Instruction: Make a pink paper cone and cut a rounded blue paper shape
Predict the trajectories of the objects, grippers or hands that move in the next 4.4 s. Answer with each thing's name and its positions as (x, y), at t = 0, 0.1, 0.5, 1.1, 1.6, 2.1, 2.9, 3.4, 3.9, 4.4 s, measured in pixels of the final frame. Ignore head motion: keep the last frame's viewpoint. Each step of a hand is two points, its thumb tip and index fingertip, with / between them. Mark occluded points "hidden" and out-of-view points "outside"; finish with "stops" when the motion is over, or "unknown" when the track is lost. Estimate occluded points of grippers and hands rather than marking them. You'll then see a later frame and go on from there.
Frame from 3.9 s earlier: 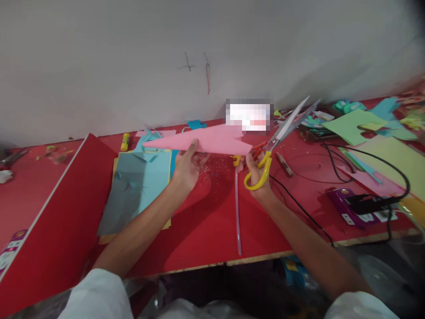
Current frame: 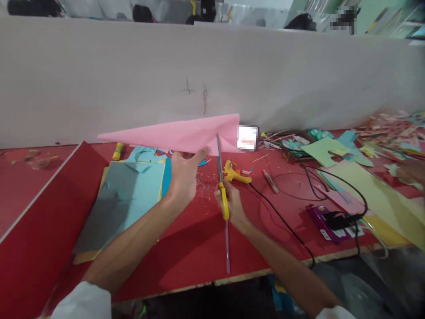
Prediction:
pink paper cone: (183, 136) (184, 137) (183, 137) (186, 138) (189, 138) (190, 140) (185, 139) (181, 136) (177, 137) (177, 137)

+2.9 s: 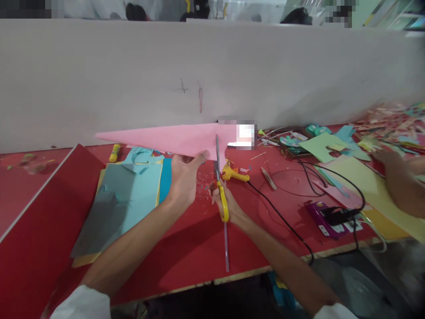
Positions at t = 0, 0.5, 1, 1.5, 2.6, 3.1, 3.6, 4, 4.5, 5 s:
pink paper cone: (178, 139) (173, 136) (170, 137) (170, 137) (162, 135) (166, 137) (167, 138) (173, 141) (167, 138) (172, 141)
left hand: (212, 150)/(199, 143) (208, 148)/(196, 146) (205, 148)/(194, 146) (206, 149)/(195, 146) (200, 144)/(186, 145) (203, 147)/(190, 144) (204, 148)/(191, 147) (209, 153)/(199, 151) (202, 147)/(190, 146) (209, 153)/(198, 149)

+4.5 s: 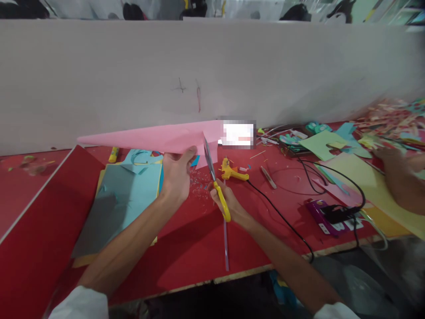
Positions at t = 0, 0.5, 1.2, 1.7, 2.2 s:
pink paper cone: (163, 138) (169, 141) (178, 147) stops
left hand: (199, 147)/(187, 145) (207, 152)/(196, 149) (213, 159)/(204, 153) (213, 159)/(205, 153) (212, 159)/(204, 158)
right hand: (206, 188)/(211, 193) (209, 186)/(209, 188) (213, 182)/(212, 188) (212, 182)/(215, 189) (209, 182)/(216, 192)

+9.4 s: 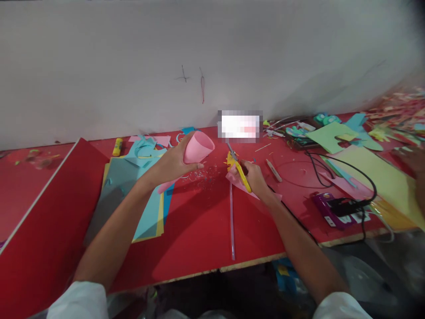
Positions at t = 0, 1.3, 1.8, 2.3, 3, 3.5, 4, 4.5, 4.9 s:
pink paper cone: (193, 152) (192, 144) (197, 148) (194, 151) (195, 156) (195, 168) (192, 171) (194, 168) (190, 162)
yellow-handled scissors: (236, 163) (236, 164) (229, 165) (229, 164) (231, 166) (237, 165) (234, 163) (232, 164) (228, 169)
left hand: (204, 165)/(197, 132) (194, 154)/(191, 126) (200, 156)/(200, 129) (206, 162)/(199, 132) (204, 170)/(203, 139) (201, 183)/(200, 169) (188, 179)/(198, 160) (197, 179)/(202, 154) (195, 174)/(195, 146)
right hand: (227, 167)/(238, 173) (236, 158)/(229, 167) (221, 174)/(232, 174) (223, 173)/(232, 172) (223, 175)/(235, 175) (227, 170)/(238, 173) (227, 169)/(240, 174) (226, 168)/(233, 170) (222, 178)/(233, 176)

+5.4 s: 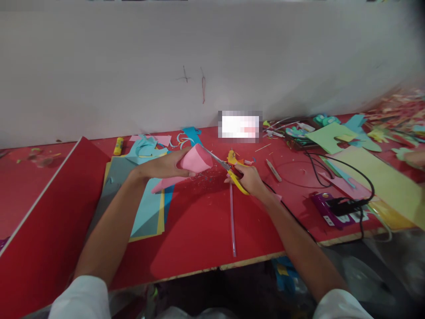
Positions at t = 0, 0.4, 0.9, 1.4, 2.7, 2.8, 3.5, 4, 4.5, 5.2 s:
pink paper cone: (191, 162) (195, 169) (197, 166) (198, 157) (193, 157) (192, 159) (193, 169) (196, 176) (200, 170) (201, 156)
yellow-handled scissors: (227, 169) (231, 164) (231, 164) (235, 164) (232, 165) (229, 167) (229, 170) (232, 163) (232, 162) (245, 160)
left hand: (197, 175)/(198, 147) (199, 180)/(205, 162) (196, 174)/(202, 157) (202, 165)/(200, 148) (200, 170)/(200, 149) (199, 173)/(200, 154) (199, 182)/(206, 162) (201, 178)/(205, 156) (195, 179)/(205, 159) (192, 166)/(198, 142)
right hand: (222, 179)/(234, 177) (224, 173)/(238, 176) (225, 172)/(238, 175) (227, 166)/(232, 168) (226, 176)/(234, 171) (225, 177)/(234, 173) (224, 178)/(239, 177) (227, 171)/(241, 175) (227, 170)/(239, 174) (237, 161)/(247, 168)

